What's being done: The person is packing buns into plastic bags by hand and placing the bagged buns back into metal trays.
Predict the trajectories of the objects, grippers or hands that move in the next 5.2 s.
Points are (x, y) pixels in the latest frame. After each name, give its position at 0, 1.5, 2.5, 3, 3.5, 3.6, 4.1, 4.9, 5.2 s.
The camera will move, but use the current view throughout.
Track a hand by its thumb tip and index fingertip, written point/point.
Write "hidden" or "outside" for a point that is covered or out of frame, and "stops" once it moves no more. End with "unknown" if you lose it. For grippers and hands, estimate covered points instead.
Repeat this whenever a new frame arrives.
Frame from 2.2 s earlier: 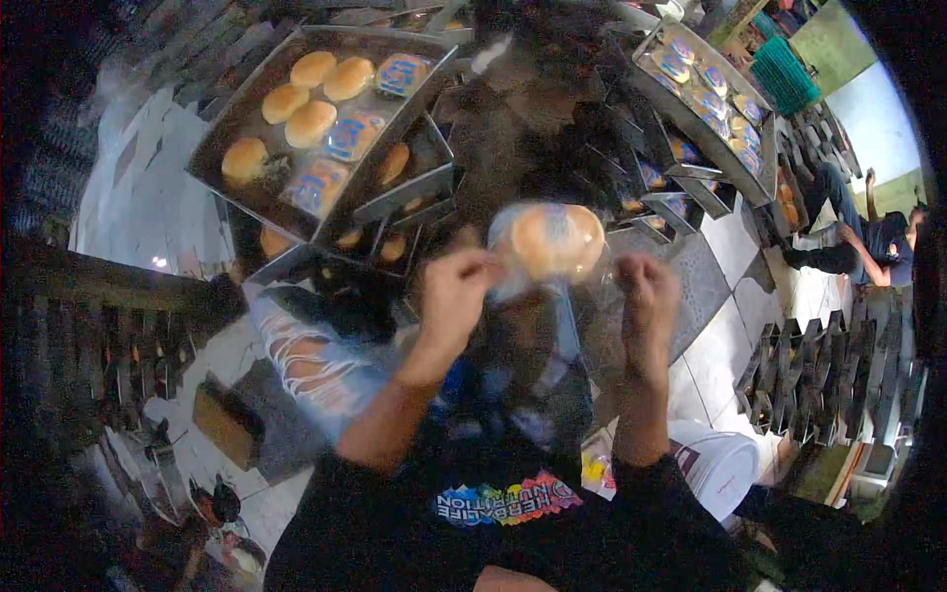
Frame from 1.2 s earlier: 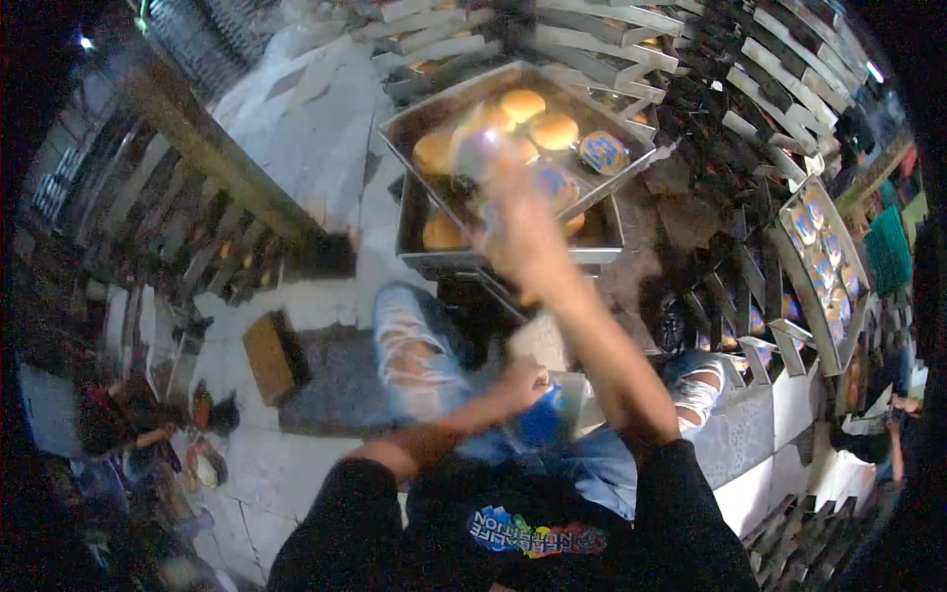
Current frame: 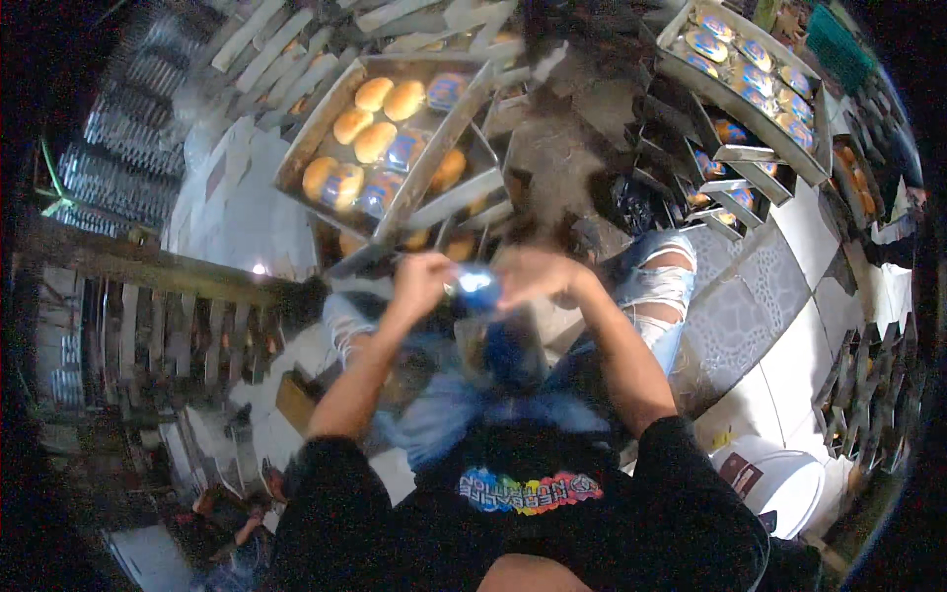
round golden bun: (317, 178) (330, 170) (546, 282) (527, 254) (504, 223) (483, 256) (487, 225) (572, 287) (578, 281)
clear plastic bag with blue print: (475, 287) (525, 236) (535, 253) (497, 222) (520, 225) (513, 251) (495, 215) (583, 287) (585, 286)
left hand: (458, 273)/(455, 270) (519, 223)/(506, 219) (479, 239)/(470, 236) (398, 240)/(440, 221) (448, 257)/(486, 238) (433, 250)/(472, 229) (418, 230)/(469, 208) (543, 267)/(544, 254) (528, 252)/(526, 246)
right hand: (506, 287)/(501, 274) (324, 167)/(328, 149) (567, 268)/(549, 255) (547, 252)/(533, 235) (484, 263)/(482, 225) (476, 282)/(462, 233) (474, 303)/(468, 286) (598, 261)/(602, 241) (622, 254)/(625, 249)

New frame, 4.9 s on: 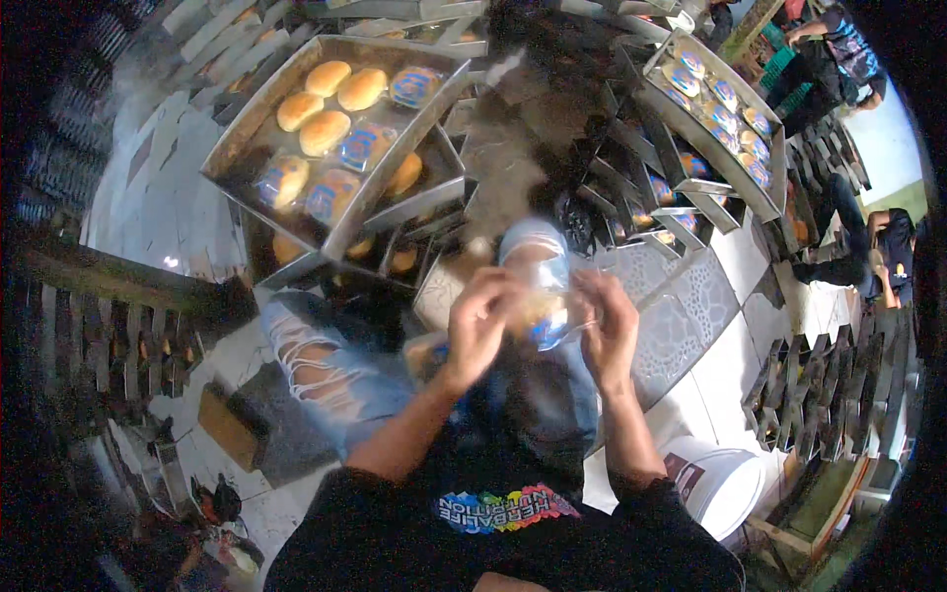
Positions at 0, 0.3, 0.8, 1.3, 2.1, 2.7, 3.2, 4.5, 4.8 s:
round golden bun: (536, 311) (542, 304) (558, 291) (572, 288) (251, 153) stops
round golden bun: (324, 132) (324, 132) (324, 132) (324, 132) (324, 132) (324, 132) (324, 132) (330, 133) (531, 163)
clear plastic bag with blue print: (539, 308) (542, 307) (555, 293) (572, 288) (246, 153) stops
clear plastic bag with blue print: hidden hidden hidden hidden hidden (458, 353) (470, 268) (471, 225) (434, 239)
left hand: (513, 293)/(513, 279) (500, 278)/(498, 271) (509, 312)/(511, 312) (537, 331)/(554, 332) (452, 359)/(444, 346) (458, 367)/(450, 344) (418, 254)/(413, 260) (436, 230)/(434, 235) (397, 250)/(400, 254)
right hand: (575, 290)/(579, 270) (602, 286)/(605, 281) (621, 298)/(608, 311) (582, 301)/(570, 293) (475, 291)/(473, 265) (463, 270)/(460, 250) (516, 244)/(511, 248) (365, 126)/(364, 107) (558, 167)/(545, 156)

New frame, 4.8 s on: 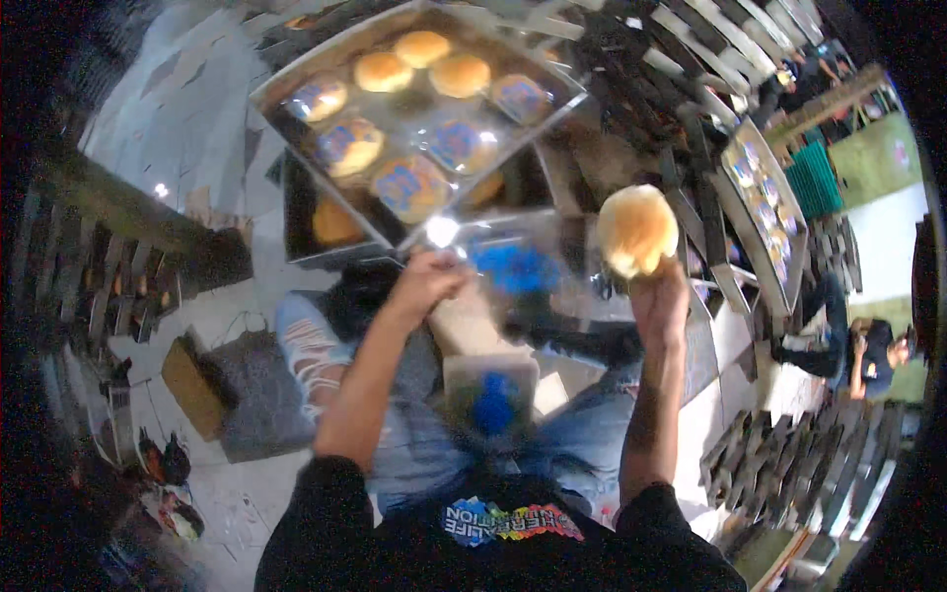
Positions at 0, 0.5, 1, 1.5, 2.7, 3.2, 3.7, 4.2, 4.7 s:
round golden bun: (638, 231) (564, 338) (533, 307) (510, 275) (584, 357) (606, 327) (587, 364) (707, 143) (404, 106)
clear plastic bag with blue print: (511, 266) (507, 299) (499, 279) (495, 268) (580, 348) (601, 327) (580, 362) (704, 151) (399, 104)
left hand: (469, 267)/(469, 271) (499, 284)/(485, 281) (500, 258)/(501, 246) (477, 262)/(530, 256) (599, 341)/(600, 335) (606, 309)/(606, 306) (563, 376)/(566, 386) (505, 348)/(506, 344) (470, 377)/(463, 366)
right hand: (659, 243)/(643, 224) (601, 341)/(585, 318) (540, 340)/(552, 295) (539, 362)/(531, 342) (658, 356)/(661, 345) (698, 330)/(684, 331) (666, 390)/(656, 390) (701, 177)/(734, 156) (527, 329)/(526, 316)

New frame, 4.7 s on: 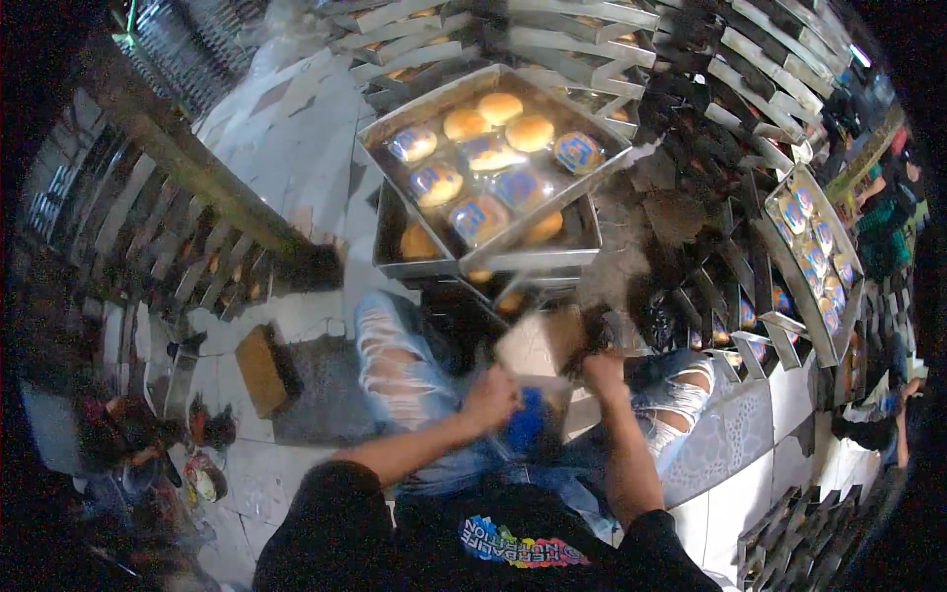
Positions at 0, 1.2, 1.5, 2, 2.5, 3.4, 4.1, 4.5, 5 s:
round golden bun: (530, 133) (530, 133) (530, 133) (539, 148) (677, 271) (567, 325) (549, 294) (651, 384) (630, 393)
bagged bun: (577, 152) (577, 152) (544, 153) (559, 159) stops
clear plastic bag with blue print: (527, 414) (600, 356) (577, 359) (574, 355) (556, 327) (568, 319) (545, 299) (627, 376) (625, 396)
left hand: (513, 399)/(509, 389) (556, 317)/(550, 311) (559, 324)/(549, 315) (556, 314)/(547, 309) (515, 295)/(512, 299) (545, 302)/(573, 303) (524, 265)/(571, 273) (596, 358)/(606, 344) (610, 361)/(615, 355)
right hand: (572, 362)/(574, 351) (752, 289)/(748, 271) (555, 154)/(553, 141) (530, 137)/(540, 133) (699, 276)/(686, 259) (561, 353)/(575, 309) (546, 476)/(534, 462) (656, 394)/(668, 373) (695, 395)/(690, 393)

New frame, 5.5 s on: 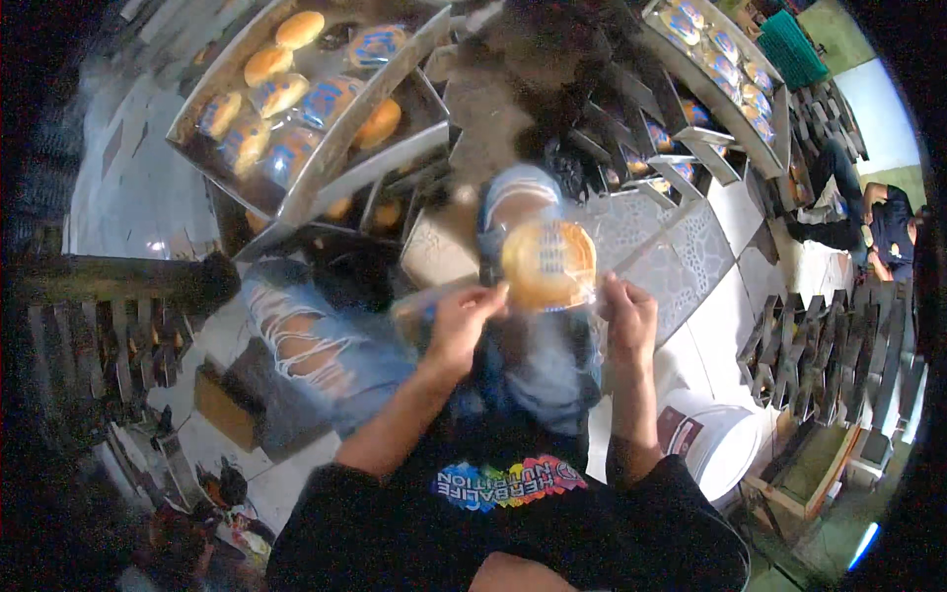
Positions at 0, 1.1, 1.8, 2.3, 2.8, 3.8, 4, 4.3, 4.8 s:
round golden bun: (549, 265) (334, 37) stops
round golden bun: (268, 65) (268, 65) (268, 65) (268, 65) (268, 65) (330, 50) (547, 64) (540, 210) (504, 242)
clear plastic bag with blue print: (549, 265) (329, 37) stops
clear plastic bag with blue print: hidden (463, 322) (451, 326) (463, 202) (481, 211) (457, 204) (433, 166) (440, 194) (429, 218)
left hand: (500, 286)/(503, 293) (446, 317)/(435, 314) (430, 319)/(424, 302) (413, 203)/(410, 210) (445, 198)/(436, 200) (420, 192)/(417, 188) (390, 188)/(391, 192) (393, 202)/(395, 208) (383, 212)/(376, 217)
right hand: (612, 272)/(601, 287) (459, 232)/(451, 220) (454, 245)/(443, 220) (516, 186)/(516, 191) (630, 116)/(634, 100) (362, 25)/(371, 15) (582, 60)/(567, 52) (586, 211)/(560, 186) (531, 252)/(518, 227)

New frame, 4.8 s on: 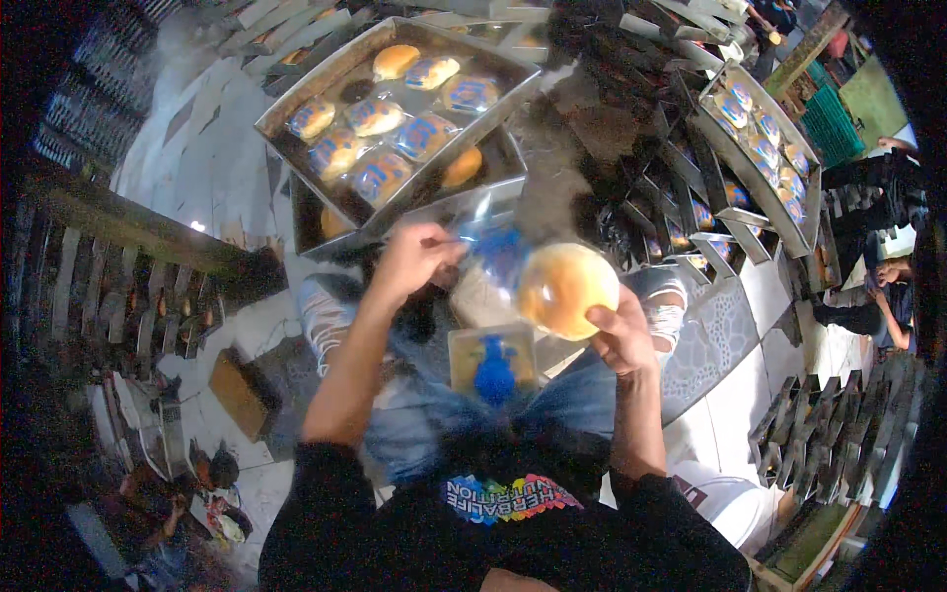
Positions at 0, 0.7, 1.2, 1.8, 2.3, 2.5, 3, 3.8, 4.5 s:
round golden bun: (568, 290) (499, 222) (484, 195) (512, 214) (581, 323) (592, 311) (610, 277) (567, 69) (344, 82)
clear plastic bag with blue print: (500, 259) (501, 228) (486, 212) (508, 226) (579, 319) (588, 317) (602, 277) (577, 74) (339, 81)
left hand: (461, 245)/(452, 248) (463, 212)/(513, 207) (443, 179)/(500, 173) (469, 188)/(536, 191) (570, 298)/(574, 286) (567, 284)/(569, 277) (561, 288)/(559, 289) (503, 320)/(501, 308) (486, 351)/(478, 339)
right hand: (590, 302)/(580, 279) (502, 300)/(490, 245) (499, 419)/(476, 396) (579, 403)/(562, 355) (629, 309)/(632, 296) (660, 307)/(660, 300) (666, 295)/(654, 303) (533, 104)/(580, 47) (519, 248)/(519, 239)

